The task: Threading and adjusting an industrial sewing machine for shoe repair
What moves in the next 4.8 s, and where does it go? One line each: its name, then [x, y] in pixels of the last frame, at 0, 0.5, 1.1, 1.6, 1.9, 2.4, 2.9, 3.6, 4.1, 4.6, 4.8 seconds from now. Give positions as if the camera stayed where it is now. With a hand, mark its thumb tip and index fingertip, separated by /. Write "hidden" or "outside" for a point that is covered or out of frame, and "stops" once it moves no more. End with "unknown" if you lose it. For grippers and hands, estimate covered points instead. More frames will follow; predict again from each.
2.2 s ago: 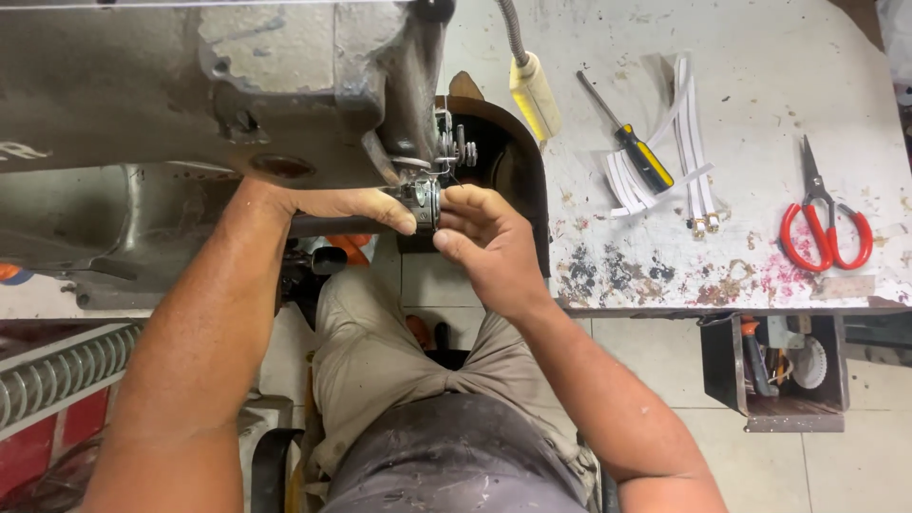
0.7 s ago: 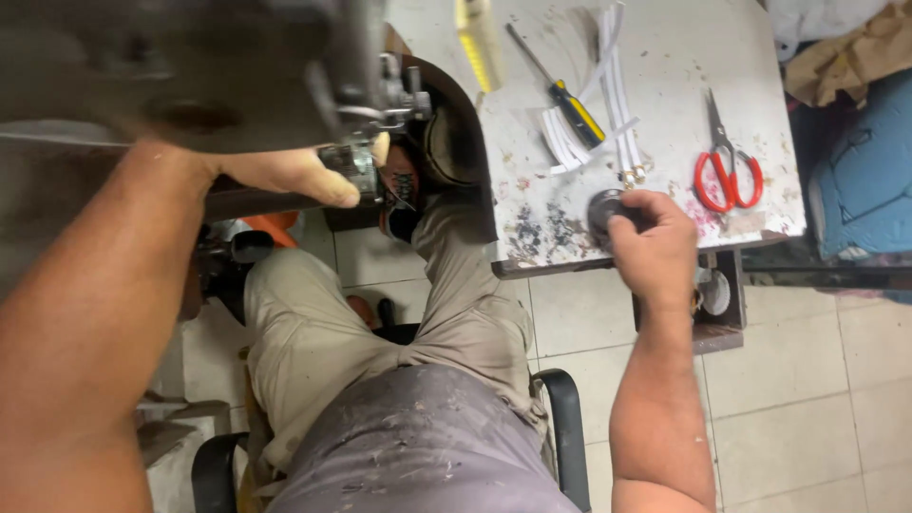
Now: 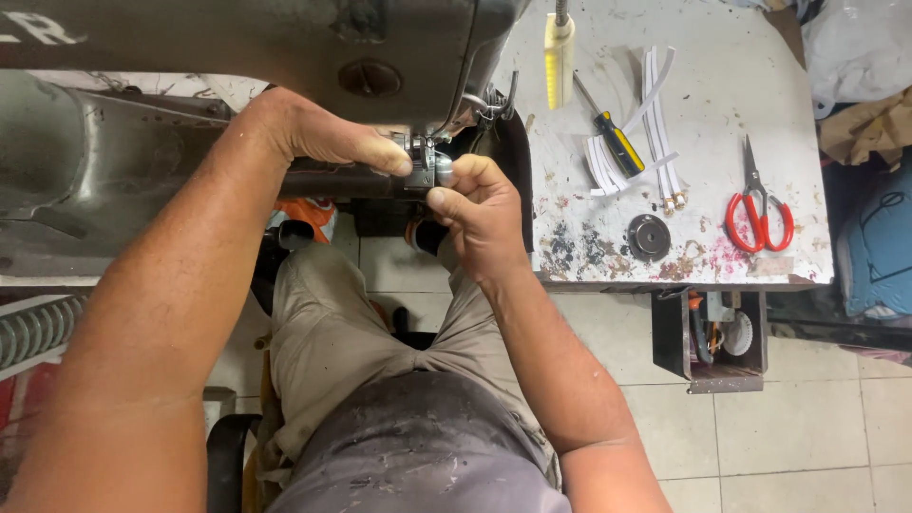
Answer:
silver bobbin case: [443, 170] [471, 287] [485, 348] [498, 349] [508, 326] [709, 207] [689, 217] stops
small metal bobbin: hidden hidden hidden hidden hidden [402, 287] [440, 318] [434, 326] [422, 296] [428, 302] [436, 317]
left hand: [402, 167]/[403, 172] [355, 222]/[341, 203] [477, 365]/[484, 340] [494, 373]/[485, 353] [493, 325]/[496, 316] [414, 284]/[395, 269] [453, 316]/[443, 292] [443, 337]/[435, 319] [422, 307]/[423, 287] [430, 313]/[424, 297] [440, 325]/[437, 307]
right hand: [430, 194]/[449, 173] [477, 300]/[477, 286] [494, 357]/[487, 360] [505, 360]/[497, 372] [519, 339]/[512, 349] [708, 218]/[712, 220] [444, 339]/[461, 271] [463, 319]/[461, 319] [470, 338]/[469, 339] [443, 357]/[444, 360] [438, 359]/[438, 365]

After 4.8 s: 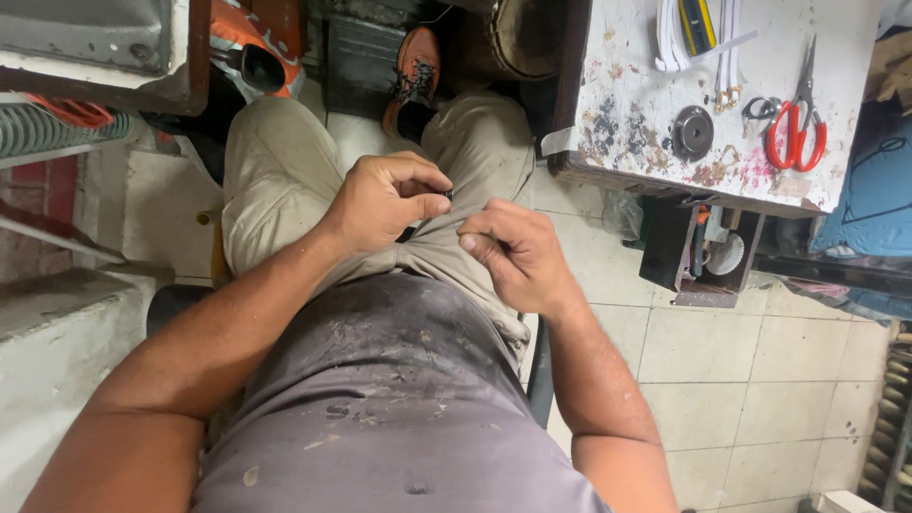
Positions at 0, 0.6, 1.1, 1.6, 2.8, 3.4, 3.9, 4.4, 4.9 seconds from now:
small metal bobbin: [446, 194] [444, 198] [442, 208] [447, 234] [441, 214] [432, 226] [390, 233] [357, 238] [327, 243]
left hand: [449, 203]/[448, 182] [442, 206]/[442, 188] [444, 214]/[446, 201] [445, 239]/[449, 225] [441, 222]/[444, 209] [428, 230]/[434, 219] [346, 233]/[352, 216] [331, 258]/[337, 242] [331, 253]/[334, 239]
right hand: [460, 233]/[457, 241] [436, 228]/[431, 230] [438, 246]/[430, 246] [481, 146]/[476, 155] [438, 228]/[437, 235] [446, 213]/[441, 211] outside outside outside

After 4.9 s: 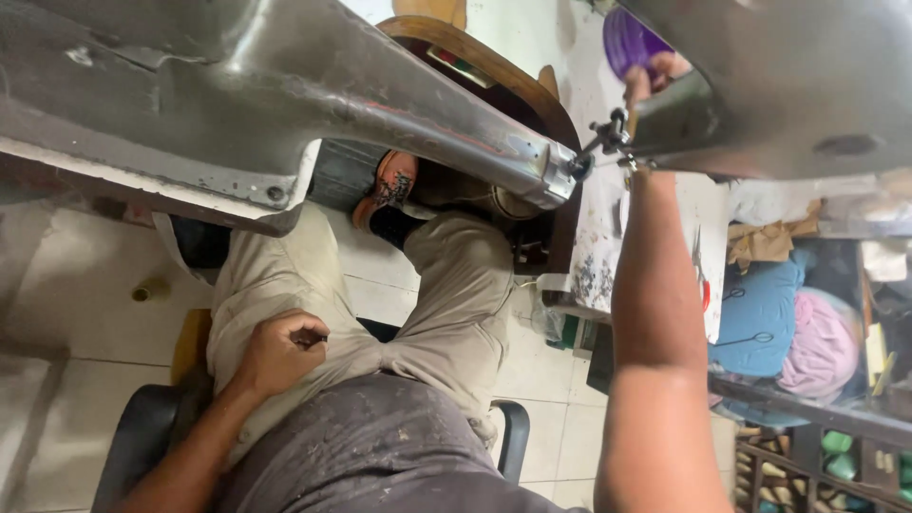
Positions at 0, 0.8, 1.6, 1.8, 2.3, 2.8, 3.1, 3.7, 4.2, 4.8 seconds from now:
small metal bobbin: [321, 338] [361, 329] [403, 300] [401, 300] [399, 299] [427, 298] [523, 285] [472, 294] [476, 293] [466, 296]
round purple container: [634, 43] [630, 290] [624, 279] stops
small metal bobbin: hidden [624, 280] [628, 281] [629, 281] [631, 281] [653, 286] [657, 282] hidden hidden [635, 262]
small metal bobbin: hidden [597, 284] [597, 284] [597, 284] [597, 284] [597, 284] [597, 284] [597, 284] [596, 280] [634, 290]
left hand: [323, 348]/[329, 334] [364, 338]/[368, 324] [404, 303]/[411, 296] [402, 304]/[409, 295] [399, 303]/[406, 295] [427, 301]/[436, 293] [523, 285]/[536, 282] [469, 295]/[481, 289] [472, 293]/[487, 288] [463, 297]/[477, 291]
right hand: [622, 76]/[622, 74] [604, 321]/[613, 316] [620, 291]/[614, 269] [617, 282]/[612, 269] [626, 289]/[629, 272] [643, 293]/[653, 284] [641, 285]/[653, 291] [631, 271]/[632, 273] [601, 303]/[608, 286] [631, 298]/[646, 266]

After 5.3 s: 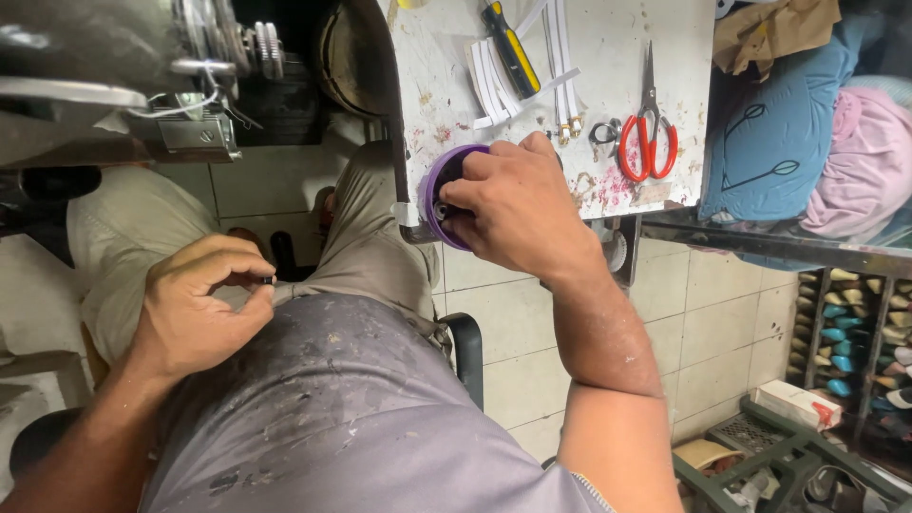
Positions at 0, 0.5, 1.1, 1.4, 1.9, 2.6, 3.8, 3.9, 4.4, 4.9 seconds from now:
small metal bobbin: [268, 279] [270, 281] [353, 253] [401, 237] [492, 206] hidden hidden hidden hidden hidden
round purple container: [463, 197] [463, 197] [463, 197] [463, 197] [463, 197] outside hidden hidden hidden hidden
small metal bobbin: [443, 211] [492, 212] [554, 215] [524, 230] [403, 281] hidden hidden hidden hidden hidden
left hand: [265, 283]/[270, 273] [266, 283]/[273, 274] [440, 223]/[463, 213] [488, 171]/[508, 172] [400, 277]/[403, 258] [194, 303]/[188, 294] [200, 408]/[201, 410] [200, 407]/[213, 406] [145, 437]/[149, 420] [161, 422]/[158, 416]
right hand: [447, 223]/[453, 206] [485, 232]/[495, 204] [535, 223]/[556, 202] [509, 239]/[533, 219] [409, 292]/[430, 274] [506, 51]/[516, 45] [337, 73]/[331, 35] [338, 144]/[329, 132] outside outside

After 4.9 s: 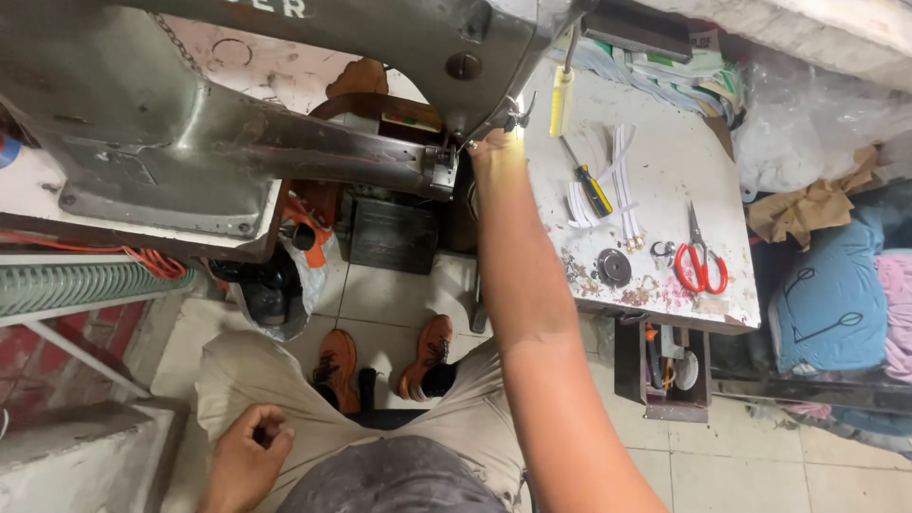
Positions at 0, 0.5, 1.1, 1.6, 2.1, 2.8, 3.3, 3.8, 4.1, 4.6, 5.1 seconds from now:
white sewing thread: hidden hidden hidden hidden [468, 175] [446, 225] [447, 238] [433, 240] [422, 369] [465, 206] hidden
left hand: [288, 432]/[286, 429] [299, 447]/[299, 446] [458, 166]/[437, 130] [404, 114]/[376, 96] [318, 327]/[298, 306] [404, 328]/[402, 305] [420, 331]/[419, 371] [370, 365]/[367, 397] [405, 406]/[395, 434] [390, 414]/[360, 432] [367, 419]/[341, 439]
right hand: [483, 93]/[470, 67] [459, 112]/[464, 87] [479, 219]/[488, 204] [468, 191]/[479, 155] [478, 202]/[479, 205] [405, 415]/[405, 419] [458, 299]/[455, 290] [438, 382]/[440, 369] [456, 216]/[454, 216] [470, 235]/[463, 252] [405, 326]/[406, 336]

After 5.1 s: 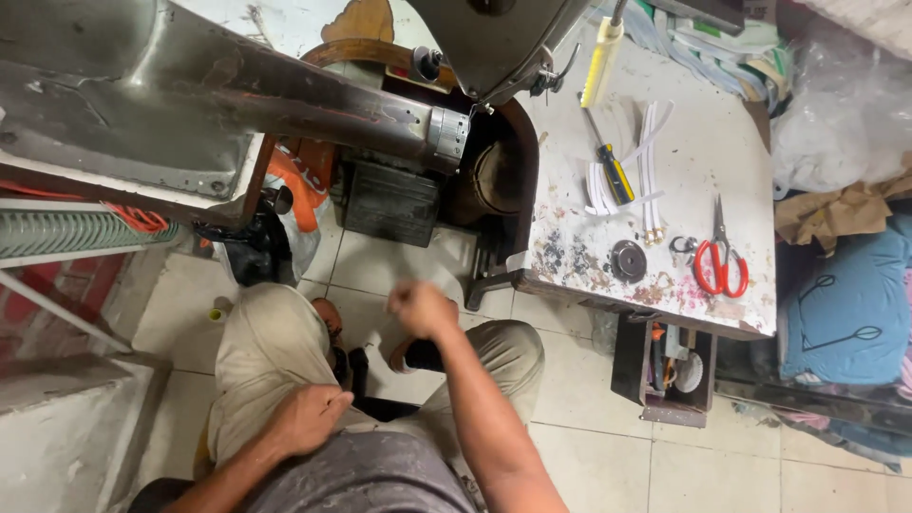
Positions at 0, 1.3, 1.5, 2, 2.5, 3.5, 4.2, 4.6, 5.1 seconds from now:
white sewing thread: hidden hidden hidden [495, 127] [493, 128] [488, 130] [393, 281] [354, 343] [366, 322]
left hand: [351, 393]/[322, 411] [339, 398]/[306, 417] [350, 395]/[317, 413] [348, 404]/[316, 423] [347, 390]/[315, 403] [345, 405]/[313, 421] [340, 385]/[310, 399] [348, 333]/[335, 354] [286, 335]/[287, 356]
right hand: [398, 299]/[398, 309] [405, 327]/[403, 327] [434, 219]/[436, 222] [527, 167]/[521, 170] [437, 294]/[442, 300] [527, 175]/[520, 190] [413, 321]/[415, 315] [351, 358]/[343, 337] [445, 314]/[448, 329]

